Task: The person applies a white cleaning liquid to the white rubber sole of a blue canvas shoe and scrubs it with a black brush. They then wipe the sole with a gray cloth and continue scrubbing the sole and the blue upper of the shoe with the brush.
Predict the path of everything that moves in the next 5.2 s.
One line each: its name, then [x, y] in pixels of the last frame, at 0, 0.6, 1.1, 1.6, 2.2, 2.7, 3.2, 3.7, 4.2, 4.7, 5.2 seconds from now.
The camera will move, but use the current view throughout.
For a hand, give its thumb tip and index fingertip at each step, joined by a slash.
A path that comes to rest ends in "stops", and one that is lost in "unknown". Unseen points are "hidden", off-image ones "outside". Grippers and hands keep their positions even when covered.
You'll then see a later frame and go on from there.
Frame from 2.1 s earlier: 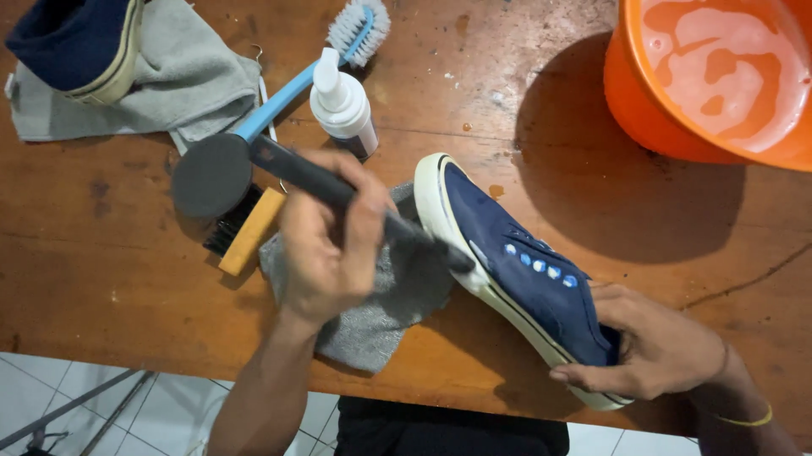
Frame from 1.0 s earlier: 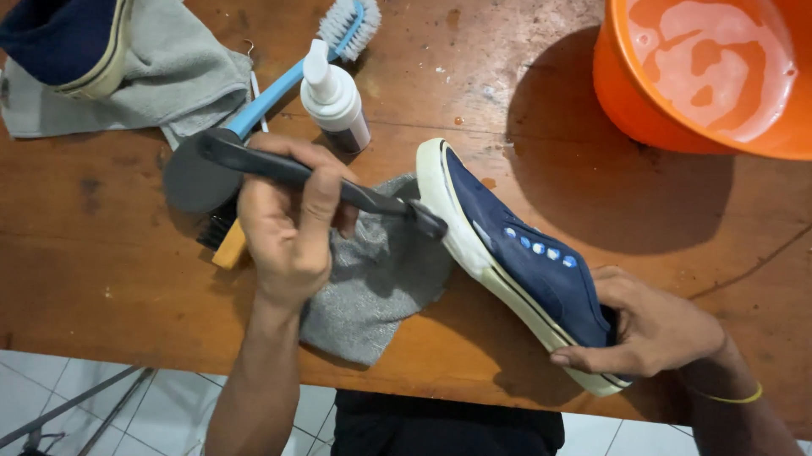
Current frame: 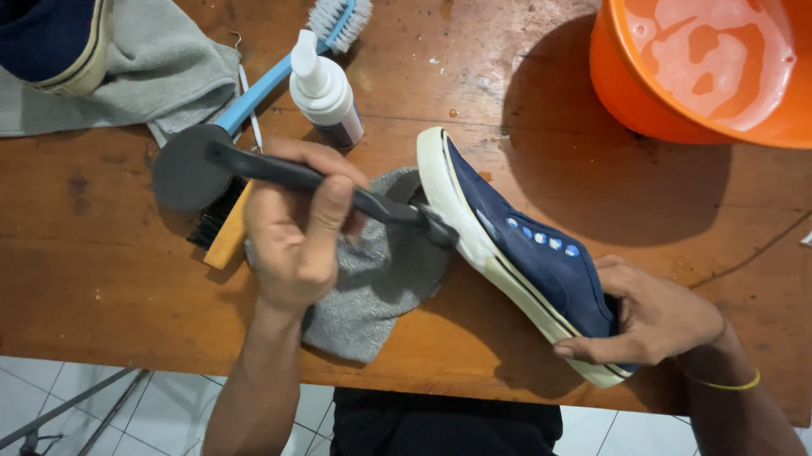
black long-handled brush: [334, 191] [365, 208] [359, 207] [333, 169] [331, 180] [346, 202] [309, 180] [327, 199] [311, 206] [329, 204] [338, 198]
blue canvas shoe with white sole: [524, 256] [523, 257] [517, 261] [503, 264] [501, 268] [499, 269] [501, 270] [493, 273] stops
left hand: [365, 190]/[357, 187] [378, 200]/[373, 199] [369, 189]/[361, 188] [348, 166]/[343, 165] [344, 169]/[337, 174] [356, 184]/[350, 180] [339, 174]/[324, 175] [347, 187]/[330, 176] [344, 191]/[325, 184] [357, 200]/[347, 187] [365, 196]/[360, 188]
right hand: [553, 351]/[594, 329] [552, 354]/[585, 331] [545, 356]/[598, 330] [532, 363]/[572, 338] [529, 366]/[578, 339] [529, 365]/[576, 340] [528, 367]/[572, 342] stops

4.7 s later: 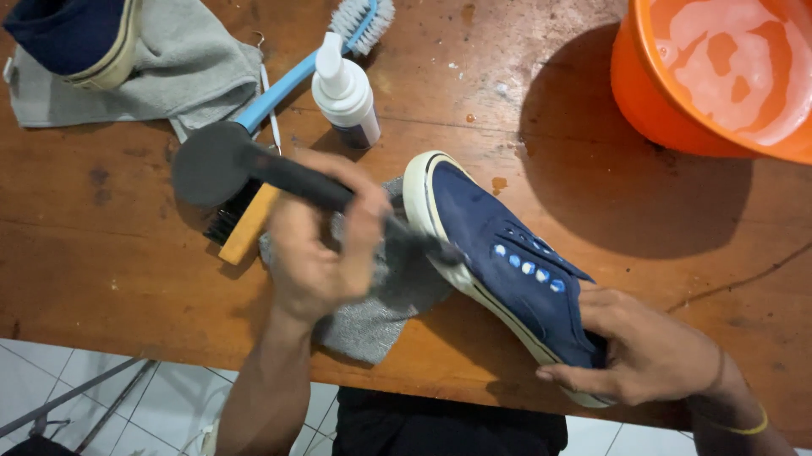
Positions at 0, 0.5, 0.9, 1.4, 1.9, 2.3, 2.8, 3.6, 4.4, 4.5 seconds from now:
black long-handled brush: [350, 203] [359, 198] [364, 198] [340, 170] [353, 176] [335, 170] [384, 213] [346, 179] [378, 203] [378, 198]
blue canvas shoe with white sole: [509, 277] [508, 278] [508, 278] [510, 278] [508, 278] [512, 276] [512, 276] [525, 270] [537, 267] [540, 264]
left hand: [378, 200]/[368, 186] [386, 196]/[381, 188] [377, 187]/[370, 175] [361, 163]/[353, 162] [364, 167]/[360, 167] [361, 169]/[357, 168] [397, 207]/[391, 195] [371, 179]/[367, 177] [385, 186]/[383, 187] [387, 187]/[379, 183]
right hand: [537, 376]/[579, 355] [535, 376]/[580, 355] [536, 376]/[574, 353] [537, 377]/[581, 354] [537, 376]/[582, 354] [539, 376]/[579, 354] [540, 376]/[582, 353] [552, 370]/[605, 343] [564, 364]/[601, 340] [566, 363]/[601, 340]

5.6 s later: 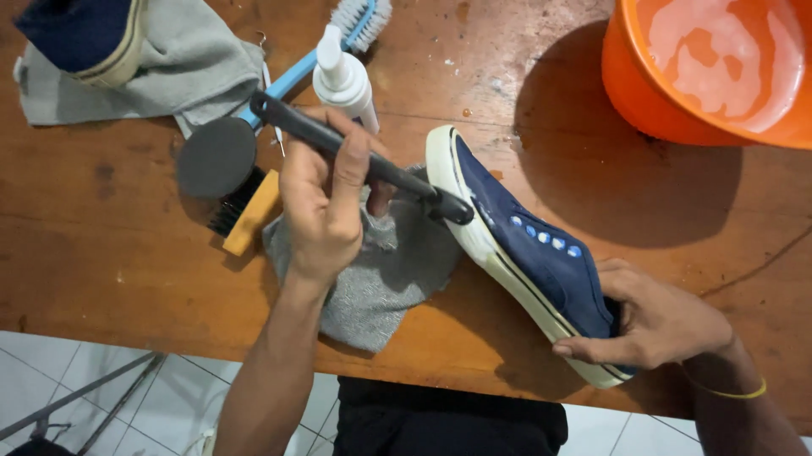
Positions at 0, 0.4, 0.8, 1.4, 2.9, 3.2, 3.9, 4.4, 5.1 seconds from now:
black long-handled brush: [362, 157] [316, 157] [359, 195] [401, 216] [391, 204] [380, 188] [417, 219] [368, 155] [352, 151]
blue canvas shoe with white sole: [529, 256] [535, 278] [527, 283] [535, 279] [542, 269] stops
left hand: [372, 144]/[370, 150] [293, 129]/[306, 142] [367, 173]/[372, 180] [406, 197]/[410, 211] [383, 172]/[390, 182] [371, 158]/[383, 173] [414, 195]/[420, 197] [368, 136]/[379, 157] [339, 122]/[351, 140]
right hand: [551, 348]/[597, 323] [590, 368]/[628, 348] [587, 374]/[618, 356] [589, 367]/[634, 346] [599, 361]/[621, 347] [602, 359]/[630, 338] stops

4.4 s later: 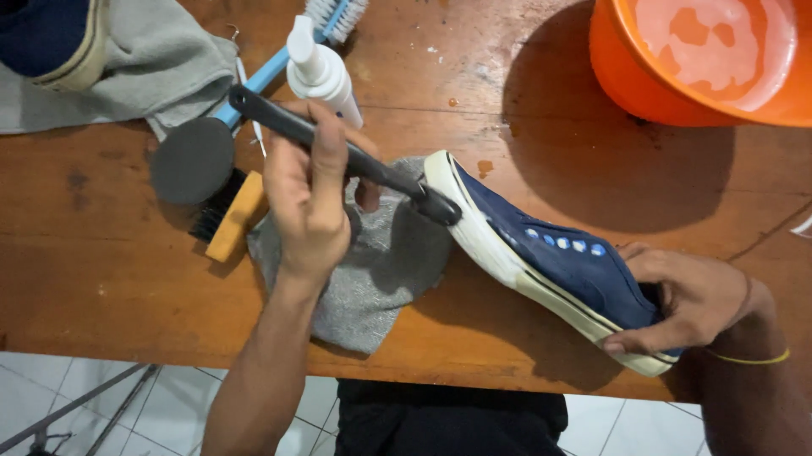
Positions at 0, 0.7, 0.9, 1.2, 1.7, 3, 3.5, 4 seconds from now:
black long-handled brush: [345, 155] [328, 151] [337, 155] [328, 144] [329, 148] [332, 165] [350, 205] [362, 216]
blue canvas shoe with white sole: [542, 257] [538, 260] [541, 262] [542, 263] [542, 262] [514, 282] stops
left hand: [343, 135]/[358, 156] [312, 121]/[327, 139] [318, 118]/[333, 141] [321, 121]/[330, 141] [321, 125]/[342, 152] [326, 135]/[327, 152] [344, 172]/[350, 180] [351, 179]/[359, 183]
right hand: [604, 351]/[625, 326] [599, 353]/[624, 329] [600, 357]/[617, 335] [599, 355]/[620, 335] [599, 355]/[620, 333] [579, 367]/[604, 352] [583, 364]/[620, 345] [578, 367]/[612, 347]

